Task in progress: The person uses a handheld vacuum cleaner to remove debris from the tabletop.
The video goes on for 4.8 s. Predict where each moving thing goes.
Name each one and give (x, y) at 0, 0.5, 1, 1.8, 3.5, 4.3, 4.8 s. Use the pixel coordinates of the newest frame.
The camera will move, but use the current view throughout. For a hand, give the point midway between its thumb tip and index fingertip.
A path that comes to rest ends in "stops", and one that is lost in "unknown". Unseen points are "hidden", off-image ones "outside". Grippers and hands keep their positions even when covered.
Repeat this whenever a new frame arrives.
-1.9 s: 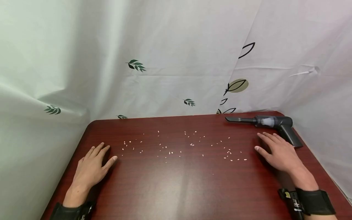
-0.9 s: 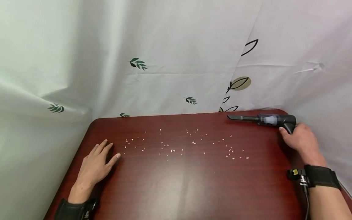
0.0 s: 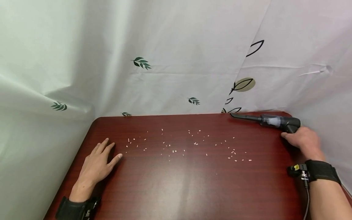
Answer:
black handheld vacuum cleaner: (281, 123) (287, 123) (291, 129) (287, 143) (217, 195) (212, 199) (209, 194)
left hand: (116, 150) (117, 150) (121, 150) (148, 154) (182, 165) (184, 175) (183, 173)
right hand: (297, 138) (293, 139) (294, 141) (285, 155) (230, 211) (225, 216) (224, 213)

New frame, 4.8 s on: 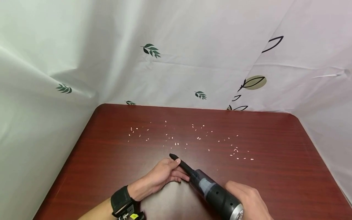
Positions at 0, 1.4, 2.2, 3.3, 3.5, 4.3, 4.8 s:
black handheld vacuum cleaner: (211, 190) (195, 169) (185, 164) (172, 155) (170, 154) (163, 157) (158, 157)
left hand: (186, 167) (173, 153) (163, 149) (152, 143) (149, 142) (142, 145) (138, 146)
right hand: (226, 209) (211, 183) (200, 174) (186, 165) (183, 163) (176, 164) (172, 165)

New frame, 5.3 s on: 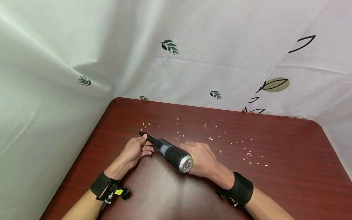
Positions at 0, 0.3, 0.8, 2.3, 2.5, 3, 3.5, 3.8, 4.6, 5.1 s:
black handheld vacuum cleaner: (169, 152) (169, 150) (170, 147) (172, 145) (173, 146) (176, 149) (181, 149) (182, 146) (184, 143) (189, 145)
left hand: (149, 139) (150, 137) (152, 134) (155, 130) (156, 130) (160, 132) (165, 131) (166, 130) (171, 126) (175, 126)
right hand: (181, 161) (181, 160) (181, 157) (183, 156) (184, 157) (187, 161) (191, 160) (193, 159) (196, 156) (201, 158)

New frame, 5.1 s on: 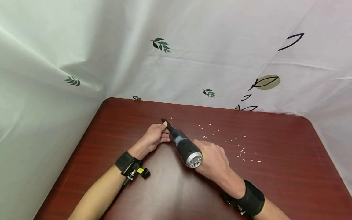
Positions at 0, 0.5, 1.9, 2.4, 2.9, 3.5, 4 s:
black handheld vacuum cleaner: (183, 144) (187, 145) (190, 171) (193, 180) (193, 174) (193, 170) (196, 175)
left hand: (169, 126) (175, 126) (175, 147) (177, 153) (179, 149) (179, 145) (182, 148)
right hand: (195, 157) (200, 158) (204, 189) (209, 200) (207, 194) (206, 189) (210, 193)

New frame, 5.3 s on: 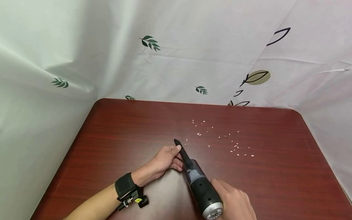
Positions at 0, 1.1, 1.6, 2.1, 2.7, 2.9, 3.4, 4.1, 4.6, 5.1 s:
black handheld vacuum cleaner: (199, 182) (209, 183) (212, 181) (215, 179) (217, 175) (217, 173) (216, 167) (213, 161) (210, 156) (210, 156)
left hand: (184, 153) (195, 153) (199, 151) (202, 149) (205, 146) (205, 144) (204, 140) (201, 135) (199, 132) (199, 131)
right hand: (214, 206) (224, 208) (224, 205) (229, 204) (231, 197) (231, 194) (229, 189) (226, 180) (223, 174) (223, 173)

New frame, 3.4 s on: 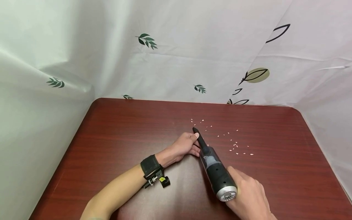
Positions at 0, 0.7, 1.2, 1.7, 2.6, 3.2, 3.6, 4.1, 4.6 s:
black handheld vacuum cleaner: (215, 167) (212, 160) (209, 155) (209, 155) (216, 157) (220, 157) (222, 157) (225, 161) (227, 167)
left hand: (203, 139) (200, 135) (198, 131) (198, 130) (206, 132) (209, 131) (212, 132) (216, 135) (217, 140)
right hand: (228, 189) (225, 180) (222, 174) (221, 173) (229, 176) (232, 176) (236, 177) (238, 182) (239, 188)

